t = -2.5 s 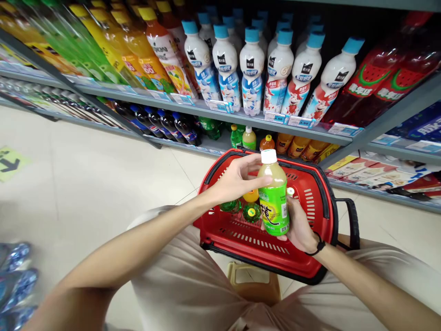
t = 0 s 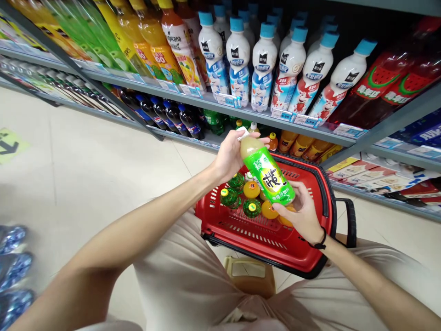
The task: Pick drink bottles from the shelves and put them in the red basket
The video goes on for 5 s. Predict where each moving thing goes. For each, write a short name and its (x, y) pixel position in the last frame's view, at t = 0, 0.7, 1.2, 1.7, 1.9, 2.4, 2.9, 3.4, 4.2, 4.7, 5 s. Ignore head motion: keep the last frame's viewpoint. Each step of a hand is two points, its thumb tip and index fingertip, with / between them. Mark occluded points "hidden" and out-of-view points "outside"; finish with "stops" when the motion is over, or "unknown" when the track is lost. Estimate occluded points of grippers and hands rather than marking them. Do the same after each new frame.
green-labelled juice bottle with white cap: (266, 169) (270, 168) (269, 163) (273, 166) (272, 170) (273, 172) (261, 171) (261, 170) (257, 174) (257, 174) (253, 177)
left hand: (249, 129)/(262, 137) (254, 133)/(264, 137) (256, 129)/(264, 133) (262, 133)/(269, 137) (262, 133)/(269, 139) (262, 132)/(270, 142) (256, 131)/(264, 141) (253, 135)/(258, 144) (249, 138)/(249, 144) (248, 137)/(248, 145) (250, 141)/(248, 150)
right hand: (272, 205)/(284, 187) (277, 199)/(297, 178) (293, 188)/(285, 181) (303, 178)/(278, 198) (301, 180)/(276, 212) (302, 184)/(284, 220) (286, 196)/(270, 209) (288, 191)/(280, 193) (270, 213)/(287, 193) (268, 212)/(287, 191) (265, 214)/(274, 189)

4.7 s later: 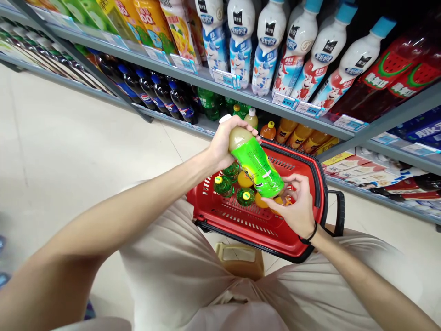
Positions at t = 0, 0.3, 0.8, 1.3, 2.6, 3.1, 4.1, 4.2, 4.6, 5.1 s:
green-labelled juice bottle with white cap: (254, 161) (251, 163) (252, 169) (251, 170) (251, 170) (254, 166) stops
left hand: (248, 120)/(248, 128) (251, 123)/(248, 134) (255, 128)/(254, 136) (255, 129)/(254, 137) (250, 120)/(253, 132) (251, 122)/(253, 132) (244, 107)/(240, 118) (244, 108)/(241, 119) (246, 111)/(244, 123) (246, 115)/(245, 126)
right hand: (264, 200)/(284, 180) (261, 201)/(271, 177) (270, 194)/(256, 197) (267, 200)/(258, 201) (260, 204)/(263, 196) (258, 201)/(269, 191) (274, 190)/(263, 191) (278, 186)/(263, 193) (276, 191)/(267, 193) (270, 193)/(266, 185)

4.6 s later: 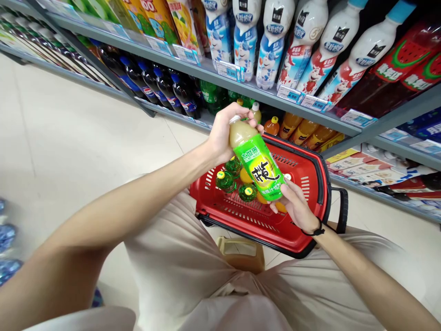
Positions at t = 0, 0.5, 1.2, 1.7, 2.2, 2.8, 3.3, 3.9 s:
green-labelled juice bottle with white cap: (256, 159) (256, 159) (265, 151) (265, 152) (266, 150) (271, 155) (261, 177) (236, 189)
left hand: (251, 103)/(249, 116) (251, 107)/(250, 118) (256, 107)/(257, 123) (256, 107)/(254, 118) (255, 101)/(260, 115) (265, 109)/(261, 114) (267, 165)/(267, 149) (237, 188)/(231, 185)
right hand: (279, 186)/(271, 188) (274, 188)/(270, 180) (285, 176)/(277, 182) (282, 179)/(276, 182) (275, 183)/(274, 179) (288, 174)/(277, 183) (268, 184)/(263, 190) (265, 196)/(261, 198)

